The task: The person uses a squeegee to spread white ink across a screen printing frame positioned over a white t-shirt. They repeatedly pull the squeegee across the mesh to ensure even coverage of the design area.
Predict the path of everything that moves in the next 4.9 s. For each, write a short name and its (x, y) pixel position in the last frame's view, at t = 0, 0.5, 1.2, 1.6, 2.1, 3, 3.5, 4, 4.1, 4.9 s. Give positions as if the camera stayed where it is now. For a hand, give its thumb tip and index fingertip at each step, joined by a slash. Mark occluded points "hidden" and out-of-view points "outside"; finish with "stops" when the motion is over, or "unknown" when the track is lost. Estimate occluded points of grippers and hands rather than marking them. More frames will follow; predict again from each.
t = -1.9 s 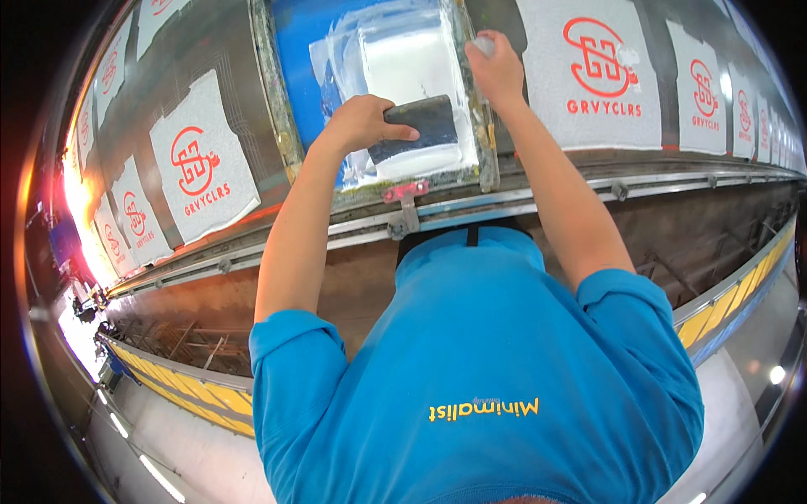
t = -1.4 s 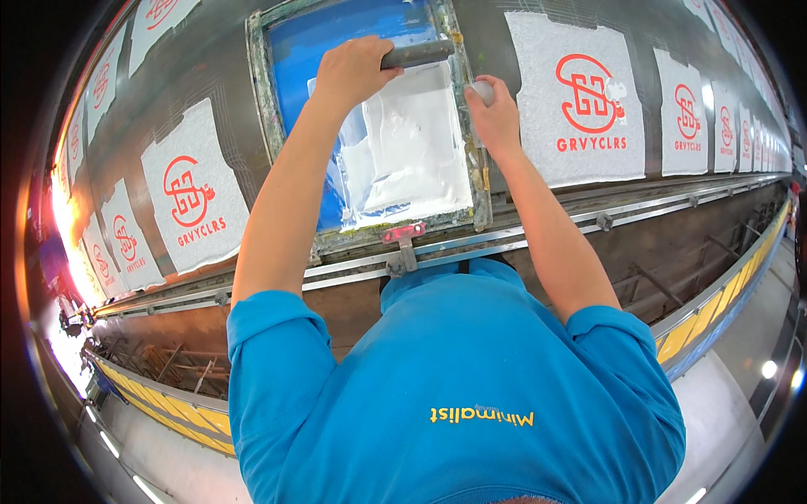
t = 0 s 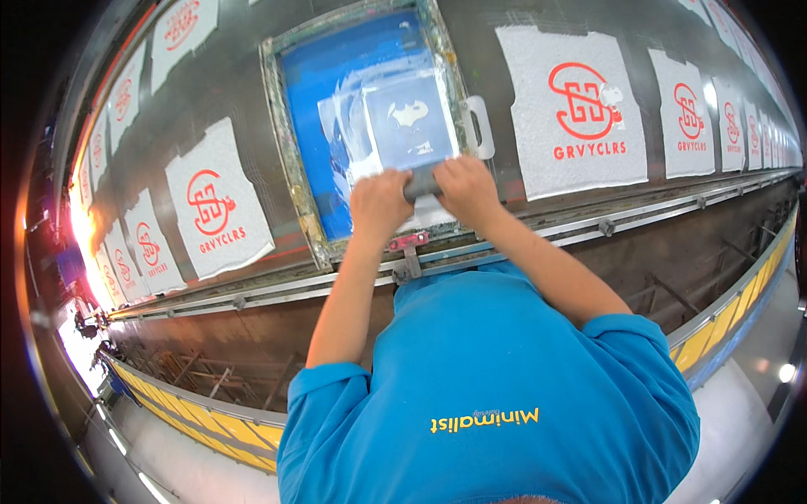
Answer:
dark grey squeegee: (422, 184) (421, 187) (434, 208) (374, 218) (295, 262) (260, 170) (254, 176) (282, 260) (288, 257) (252, 190)
screen printing frame with blue mesh: (372, 126) (380, 117) (359, 135) (289, 161) (240, 199) (232, 209) (232, 209) (232, 209) (232, 209) (232, 194)
left hand: (404, 189)/(407, 176) (411, 202)/(412, 180) (426, 234)/(431, 206) (370, 248)/(370, 213) (288, 275)/(291, 256) (255, 187)/(256, 176) (252, 200)/(254, 188) (276, 269)/(279, 249) (278, 273)/(280, 251) (248, 208)/(248, 186)
right hand: (437, 186)/(441, 178) (453, 106)/(463, 98) (469, 94)/(477, 82) (402, 101)/(412, 84) (321, 163)/(331, 141) (270, 180)/(270, 169) (261, 188)/(269, 173) (288, 266)/(289, 253) (285, 248)/(291, 225) (304, 168)/(323, 152)

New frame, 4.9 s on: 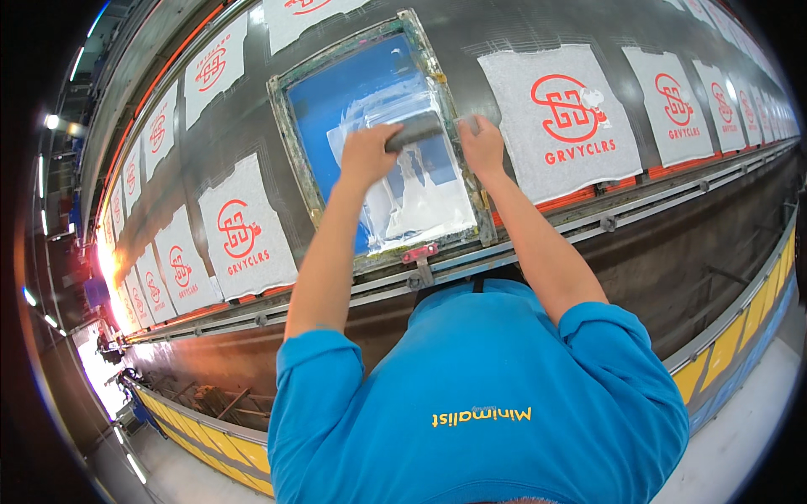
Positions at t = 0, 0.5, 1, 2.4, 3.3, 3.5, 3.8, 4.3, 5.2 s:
dark grey squeegee: (407, 134) (398, 225) (263, 251) (245, 191) (260, 247) (261, 261) (272, 269) (245, 209) (206, 295)
screen printing frame with blue mesh: (376, 141) (340, 169) (239, 225) (225, 230) (225, 230) (225, 230) (241, 220) (230, 213) (179, 263)
left hand: (398, 151)/(403, 130) (387, 252)/(387, 224) (269, 260)/(257, 254) (247, 200)/(240, 198) (255, 250)/(252, 248) (257, 271)/(256, 261) (261, 278)/(267, 262) (238, 224)/(241, 206) (208, 308)/(205, 292)
right hand: (462, 120)/(471, 115) (423, 116)/(431, 106) (294, 191)/(299, 180) (249, 193)/(251, 188) (265, 248)/(264, 243) (261, 262)/(261, 248) (283, 196)/(295, 184) (276, 196)/(289, 185) (207, 242)/(212, 234)

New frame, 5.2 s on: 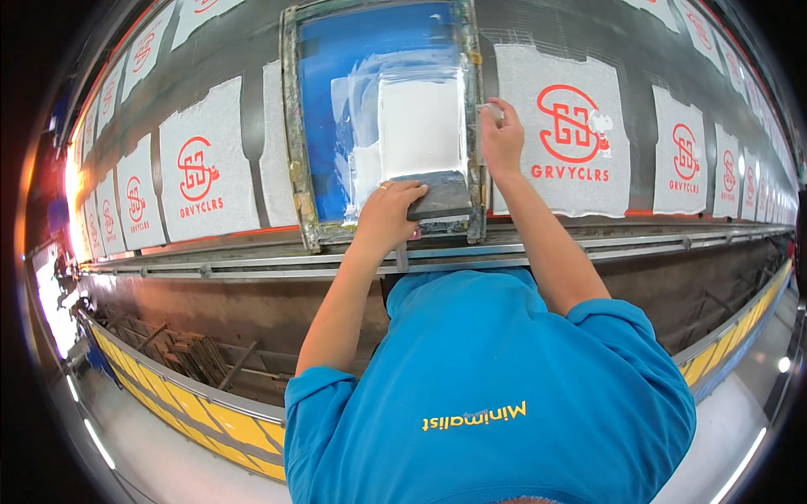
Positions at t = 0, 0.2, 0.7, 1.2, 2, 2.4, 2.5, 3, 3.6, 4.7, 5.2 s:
dark grey squeegee: (429, 195) (412, 193) (406, 77) (406, 128) (404, 148) (404, 188) (404, 197) (392, 88) (371, 201) (224, 127) (223, 184)
screen printing frame with blue mesh: (382, 116) (367, 118) (361, 117) (361, 117) (361, 117) (361, 117) (361, 117) (354, 111) (304, 128) (200, 166) (200, 166)
left hand: (418, 220)/(428, 187) (393, 208)/(406, 186) (386, 87)/(388, 79) (386, 136)/(389, 130) (387, 155)/(392, 148) (384, 209)/(399, 183) (385, 220)/(403, 192) (373, 105)/(393, 84) (353, 235)/(361, 198) (213, 138)/(216, 132) (215, 191)/(217, 190)
right hand: (489, 110)/(493, 103) (465, 112)/(471, 106) (448, 104)/(468, 91) (416, 132)/(419, 126) (415, 149)/(421, 145) (445, 128)/(464, 112) (462, 109)/(478, 102) (462, 105)/(466, 101) (413, 82)/(422, 74) (239, 137)/(250, 124) (230, 186)/(228, 184)

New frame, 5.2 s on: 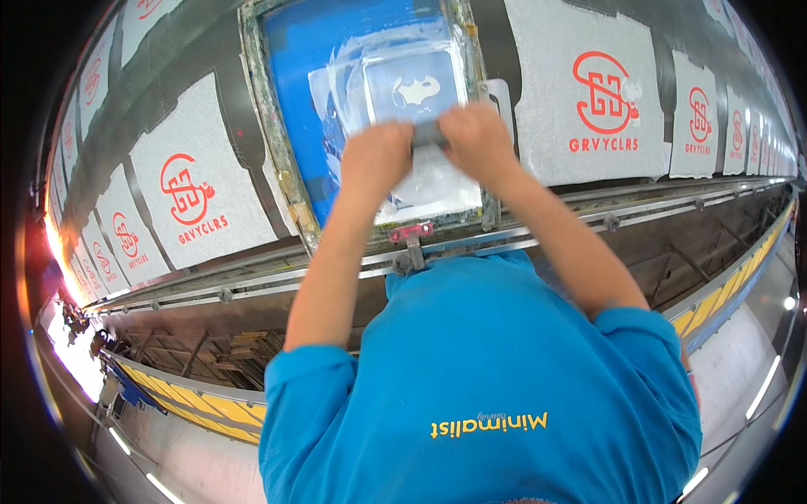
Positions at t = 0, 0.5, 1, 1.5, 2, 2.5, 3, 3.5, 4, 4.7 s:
dark grey squeegee: (425, 134) (403, 41) (434, 178) (426, 117) (431, 196) (280, 229) (207, 204) (186, 146) (223, 235) (226, 239)
screen printing frame with blue mesh: (369, 108) (369, 108) (369, 108) (367, 88) (361, 96) (227, 149) (206, 171) (200, 184) stops
left hand: (404, 144)/(403, 142) (390, 63)/(383, 56) (405, 198)/(422, 165) (390, 135)/(417, 113) (414, 221)/(431, 190) (268, 254)/(271, 223) (198, 220)/(202, 204) (185, 156)/(187, 146) (219, 241)/(220, 230) (219, 250)/(222, 231)
right hand: (445, 136)/(448, 133) (414, 48)/(427, 38) (452, 175)/(462, 147) (485, 78)/(487, 69) (487, 75)/(491, 62) (292, 127)/(300, 109) (241, 159)/(252, 142) (182, 156)/(186, 137) (234, 238)/(226, 230) (236, 248)/(230, 240)

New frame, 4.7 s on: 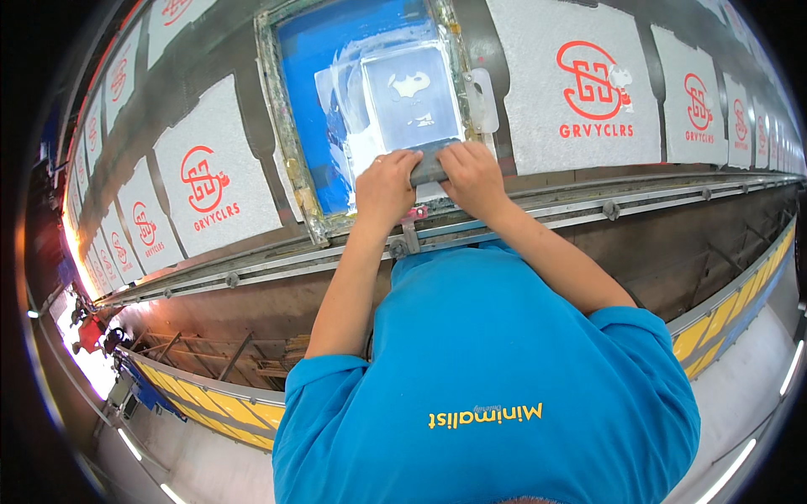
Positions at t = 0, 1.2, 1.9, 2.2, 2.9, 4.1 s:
dark grey squeegee: (426, 164) (421, 181) (239, 223) (230, 233) (211, 158) (206, 143)
screen printing frame with blue mesh: (373, 103) (358, 92) (222, 178) (219, 180) (217, 175) (210, 179)
left hand: (404, 180)/(420, 155) (411, 213)/(424, 181) (237, 237)/(228, 226) (227, 243)/(220, 233) (210, 172)/(203, 160) (209, 157)/(202, 148)
right hand: (440, 176)/(444, 163) (468, 68)/(473, 55) (257, 142)/(265, 130) (248, 148)/(258, 133) (249, 150)/(260, 136) (210, 149)/(212, 139)

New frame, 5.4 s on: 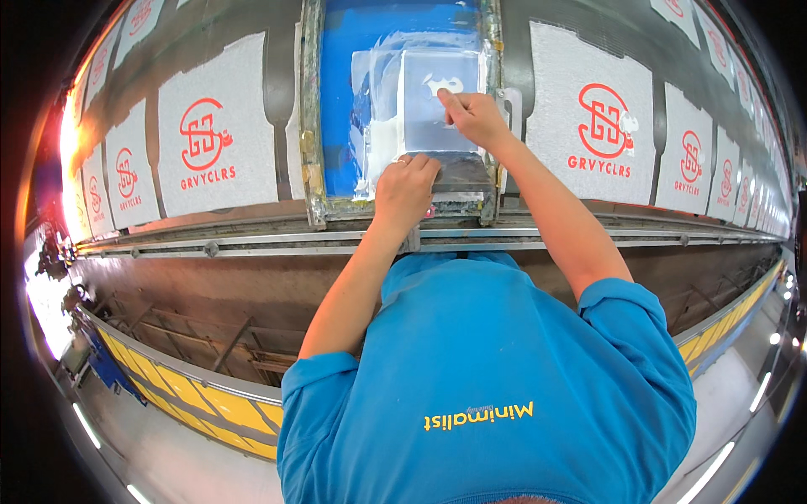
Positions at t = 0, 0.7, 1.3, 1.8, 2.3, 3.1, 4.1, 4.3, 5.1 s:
dark grey squeegee: (448, 173) (451, 172) (424, 190) (424, 188) (424, 186) (432, 187) (367, 120) (379, 129) (227, 176)
screen printing frame with blue mesh: (401, 98) (404, 99) (410, 99) (375, 45) (414, 100) (402, 106) (442, 66) (460, 70) (269, 96)
left hand: (426, 182)/(432, 175) (424, 188)/(436, 170) (392, 208)/(405, 179) (316, 204)/(291, 182) (393, 207)/(411, 176) (413, 212)/(421, 179) (354, 135)/(354, 148) (352, 132)/(368, 128) (209, 191)/(230, 199)
right hand: (439, 100)/(453, 125) (507, 107)/(514, 106) (485, 111)/(501, 103) (398, 128)/(469, 69) (496, 110)/(503, 102) (501, 110)/(519, 93) (560, 109)/(552, 109) (580, 110)/(570, 104) (387, 72)/(392, 73)

